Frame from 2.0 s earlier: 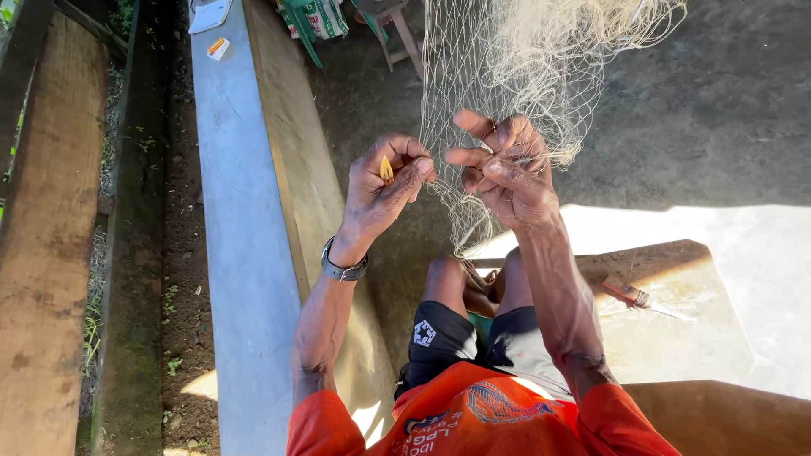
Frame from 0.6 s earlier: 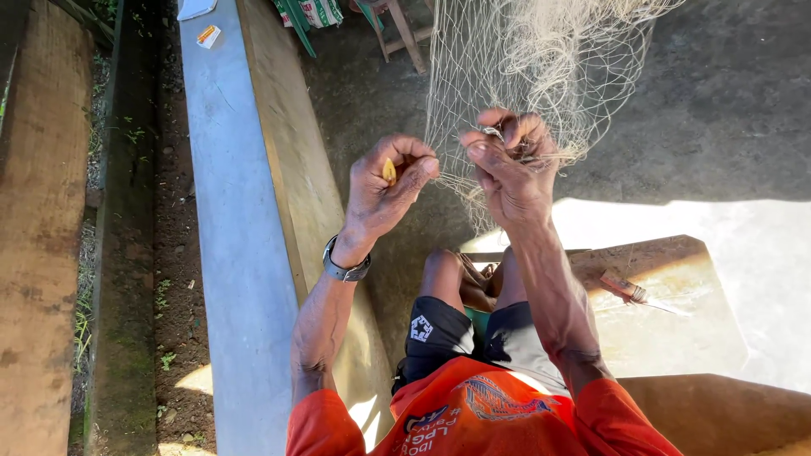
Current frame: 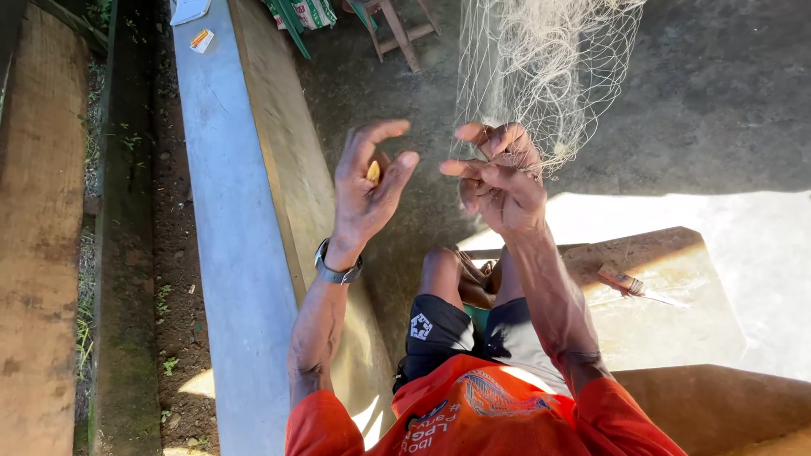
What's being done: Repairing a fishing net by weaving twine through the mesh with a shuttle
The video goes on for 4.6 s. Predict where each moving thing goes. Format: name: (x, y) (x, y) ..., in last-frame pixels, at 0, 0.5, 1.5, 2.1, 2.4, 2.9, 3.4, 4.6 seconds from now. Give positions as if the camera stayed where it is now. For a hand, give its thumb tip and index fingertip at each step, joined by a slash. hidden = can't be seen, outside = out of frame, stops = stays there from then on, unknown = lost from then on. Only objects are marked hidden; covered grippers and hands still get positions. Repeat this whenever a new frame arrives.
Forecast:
yellow netting shuttle: (373, 174) (407, 339) (416, 163) (459, 222) (393, 259) (398, 208) (422, 152) (428, 175)
white fishing net: (539, 73) (555, 75) (545, 80) (536, 79) (537, 80) (531, 72) (522, 65) (563, 59)
left hand: (411, 158)/(407, 140) (414, 309)/(435, 309) (443, 155)/(462, 151) (470, 254)/(483, 252) (414, 264)/(414, 267) (441, 186)/(447, 181) (468, 147)/(472, 149) (469, 140)/(463, 148)
right hand: (488, 164)/(485, 139) (497, 171)/(507, 145) (509, 181)/(513, 149) (488, 158)/(488, 137) (497, 163)/(501, 143) (490, 168)/(506, 143) (499, 164)/(519, 141) (520, 152)/(542, 135)

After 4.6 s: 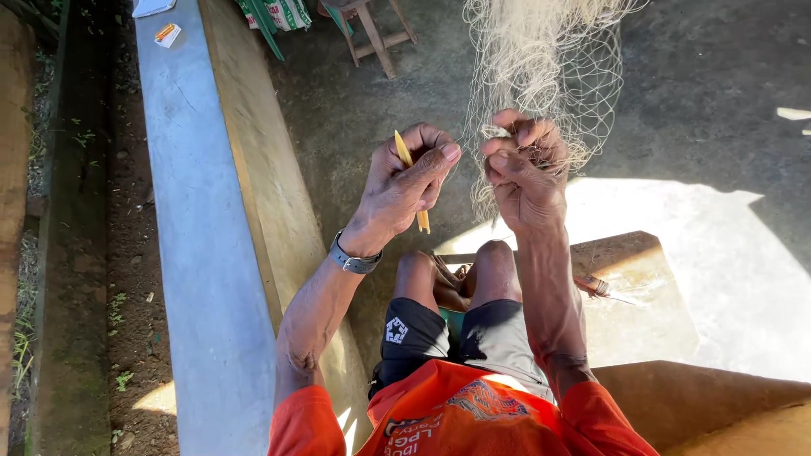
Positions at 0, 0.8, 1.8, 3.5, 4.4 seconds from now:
yellow netting shuttle: (413, 181) (400, 181) (412, 179) (436, 236) (418, 328)
white fishing net: (542, 73) (527, 74) (537, 78) (529, 93) (505, 77)
left hand: (454, 147)/(448, 155) (444, 149)/(438, 159) (456, 148)/(450, 158) (490, 212)/(486, 238) (459, 313)/(457, 310)
right hand: (501, 160)/(522, 145) (487, 157)/(505, 150) (503, 173)/(523, 153) (507, 153)/(498, 155) (486, 171)/(515, 155)

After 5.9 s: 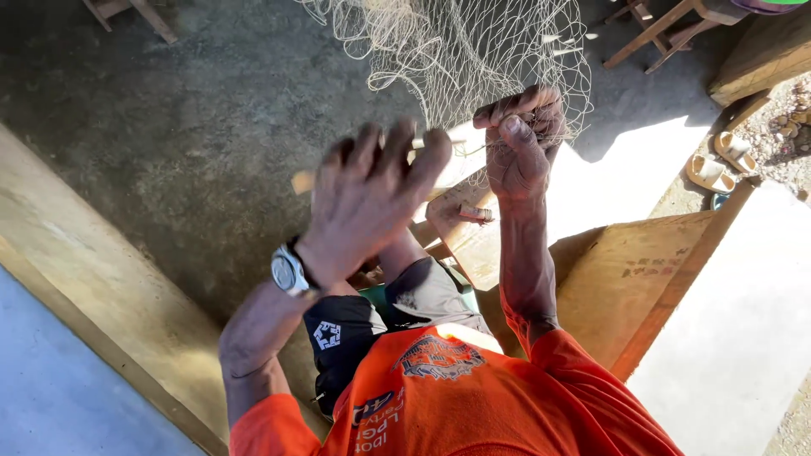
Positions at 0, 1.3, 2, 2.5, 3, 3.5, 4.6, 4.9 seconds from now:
yellow netting shuttle: (361, 165) (513, 207) (495, 330) (354, 150) (448, 131) (471, 254) (408, 101) (469, 141)
white fishing net: (469, 61) (448, 29) (457, 62) (473, 48) (478, 30) (450, 31) (454, 26) (431, 25)
left hand: (414, 145)/(428, 143) (520, 268)/(530, 260) (515, 352)/(512, 351) (451, 144)/(443, 147) (466, 150)/(499, 133) (499, 306)/(504, 297) (507, 119)/(502, 115) (518, 176)/(541, 169)
right hand: (506, 122)/(523, 110) (511, 103)/(518, 97) (507, 143)/(533, 119) (532, 133)/(540, 125) (528, 138)/(532, 128) (521, 104)/(515, 96) (534, 138)/(546, 127) (533, 139)/(533, 125)

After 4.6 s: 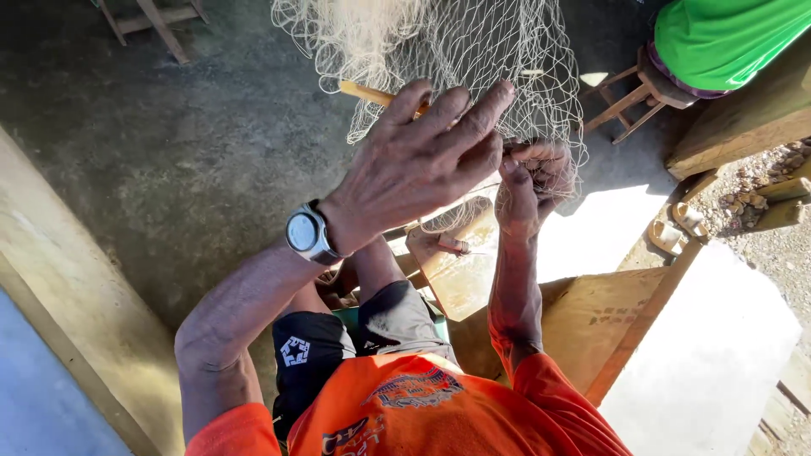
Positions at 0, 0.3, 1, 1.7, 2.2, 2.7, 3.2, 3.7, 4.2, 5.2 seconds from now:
yellow netting shuttle: (408, 106) (456, 145) (424, 263) (411, 210) (483, 143) (481, 152) (496, 162) (515, 142) (538, 151) (505, 146)
white fishing net: (450, 61) (431, 58) (453, 90) (473, 72) (483, 53) (493, 60) (503, 58) (516, 56) (507, 56) (494, 65)
left hand: (488, 130)/(484, 127) (495, 179)/(513, 172) (436, 292)/(443, 280) (423, 202)/(433, 194) (525, 145)/(532, 138) (525, 146)/(531, 147) (533, 133)/(537, 136) (559, 126)/(556, 125) (574, 129)/(571, 130) (557, 144)/(559, 127)
right hand: (511, 160)/(521, 152) (509, 159)/(510, 149) (532, 160)/(516, 139) (580, 157)/(577, 128) (588, 156)/(584, 131) (592, 142)/(588, 124) (551, 156)/(546, 138) (583, 151)/(572, 148) (586, 154)/(580, 151) (600, 155)/(591, 154)

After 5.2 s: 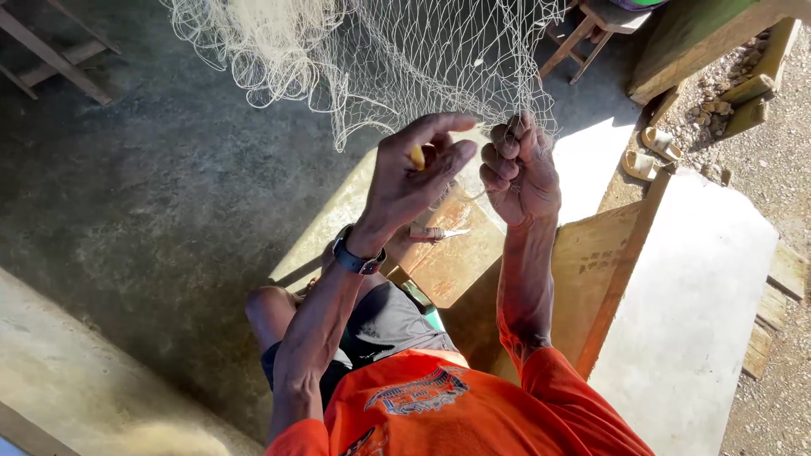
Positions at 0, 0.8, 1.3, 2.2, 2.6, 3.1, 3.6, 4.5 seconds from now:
yellow netting shuttle: (417, 157) (448, 147) (429, 150) (421, 190) (429, 187) (404, 211) (394, 233) (394, 257)
white fishing net: (393, 61) (400, 66) (404, 64) (395, 75) (397, 71) (402, 64) (403, 70) (463, 157)
left hand: (470, 144)/(470, 124) (500, 152)/(499, 140) (483, 136)/(478, 136) (466, 146)/(460, 148) (472, 142)/(464, 141) (425, 160)/(427, 151) (355, 181)/(369, 155) (393, 261)/(410, 236)
right hand: (529, 135)/(519, 136) (530, 136)/(524, 133) (555, 128)/(548, 124) (504, 129)/(507, 122) (504, 128)/(499, 129) (515, 120)/(508, 118) (516, 117)/(506, 114) (504, 130)/(515, 146)

